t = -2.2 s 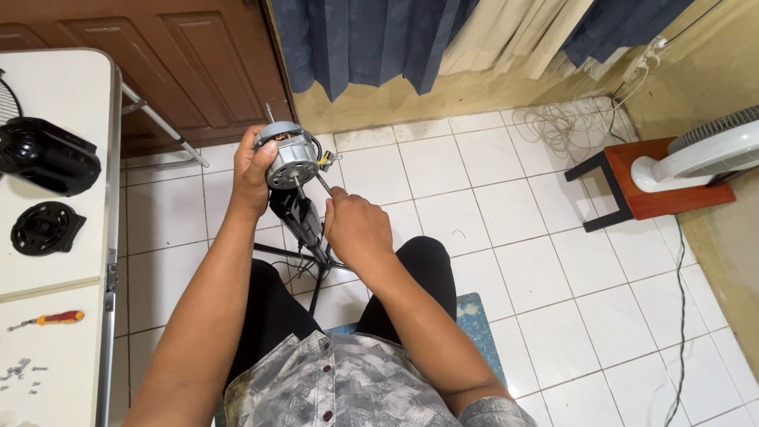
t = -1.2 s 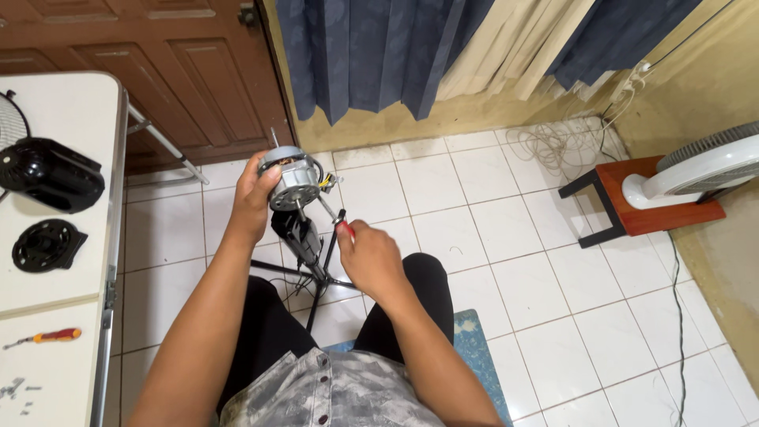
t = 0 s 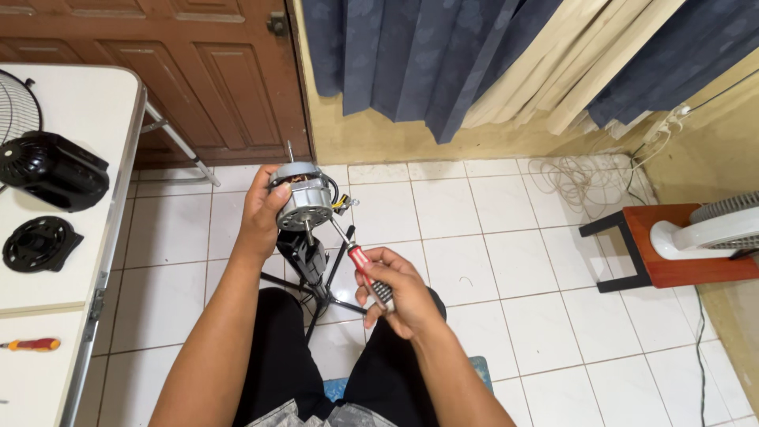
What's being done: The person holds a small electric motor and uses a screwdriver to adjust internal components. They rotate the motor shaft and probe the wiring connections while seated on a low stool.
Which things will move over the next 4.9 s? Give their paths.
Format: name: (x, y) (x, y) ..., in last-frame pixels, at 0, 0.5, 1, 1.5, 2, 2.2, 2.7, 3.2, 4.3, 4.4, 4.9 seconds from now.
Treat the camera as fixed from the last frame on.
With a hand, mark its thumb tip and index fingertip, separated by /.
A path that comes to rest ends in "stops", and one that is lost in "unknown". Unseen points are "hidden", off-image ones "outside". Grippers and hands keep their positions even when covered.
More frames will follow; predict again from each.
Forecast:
screwdriver with red, white and black handle: (361, 260) (353, 262) (354, 260) (345, 264) (330, 276) (325, 282) (316, 288) stops
left hand: (285, 187)/(293, 175) (288, 192)/(294, 176) (303, 195)/(298, 176) (288, 185)/(297, 172) (279, 181)/(303, 170) stops
right hand: (369, 265)/(360, 263) (366, 265)/(356, 258) (363, 260)/(346, 270) (335, 272)/(357, 264) (323, 270)/(324, 277) (333, 274)/(315, 278) (306, 276)/(319, 275) (311, 279)/(314, 266) (320, 257)/(311, 252) (324, 257)/(312, 242) (314, 263)/(325, 216)

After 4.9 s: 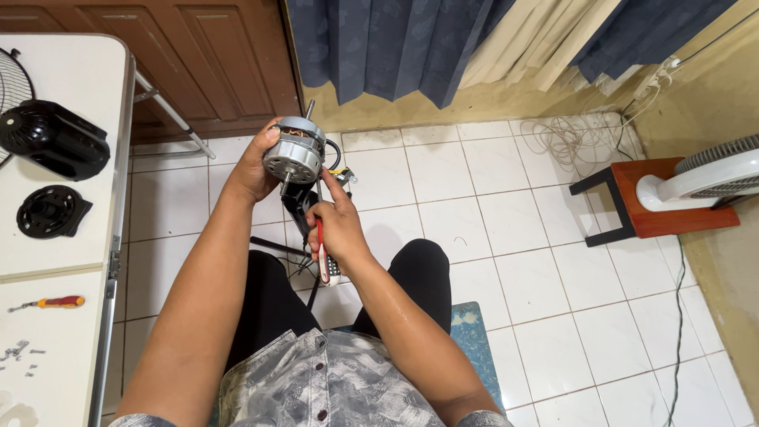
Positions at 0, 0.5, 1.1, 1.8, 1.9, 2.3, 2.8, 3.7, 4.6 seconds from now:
left hand: (275, 131)/(296, 125) (276, 133)/(298, 125) (255, 143)/(261, 135) (303, 175)/(262, 137) (302, 174)/(264, 139) (290, 174)/(265, 150) (277, 172)/(280, 179) (259, 163)/(286, 178) (259, 165)/(287, 177)
right hand: (317, 211)/(325, 169) (320, 210)/(327, 164) (318, 212)/(327, 168) (317, 219)/(324, 173) (318, 221)/(325, 174) (316, 220)/(320, 175) (314, 219)/(316, 175) (310, 220)/(315, 178) (303, 198)/(313, 173)

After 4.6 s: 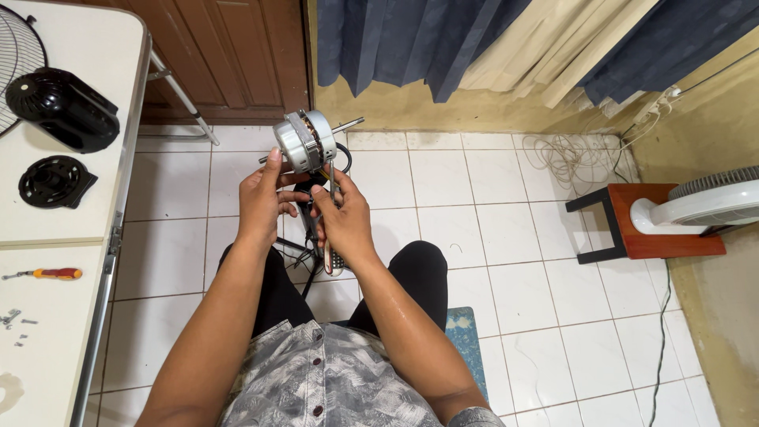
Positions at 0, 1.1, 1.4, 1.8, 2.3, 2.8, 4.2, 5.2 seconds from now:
right hand: (314, 188)/(325, 164) (307, 202)/(310, 194) (306, 204)/(310, 193) (307, 206)/(311, 195) (317, 208)/(320, 195) stops

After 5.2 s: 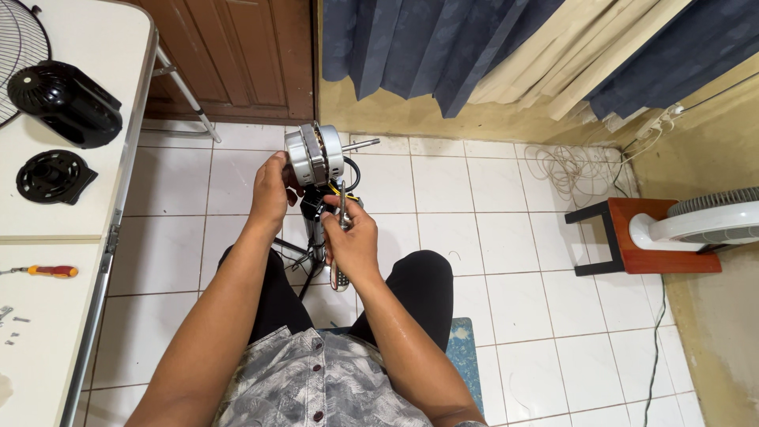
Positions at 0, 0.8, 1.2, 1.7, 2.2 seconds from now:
right hand: (324, 214)/(324, 200) (321, 216)/(320, 201) (322, 216)/(320, 201) (321, 217)/(320, 202) (311, 224)/(311, 209)

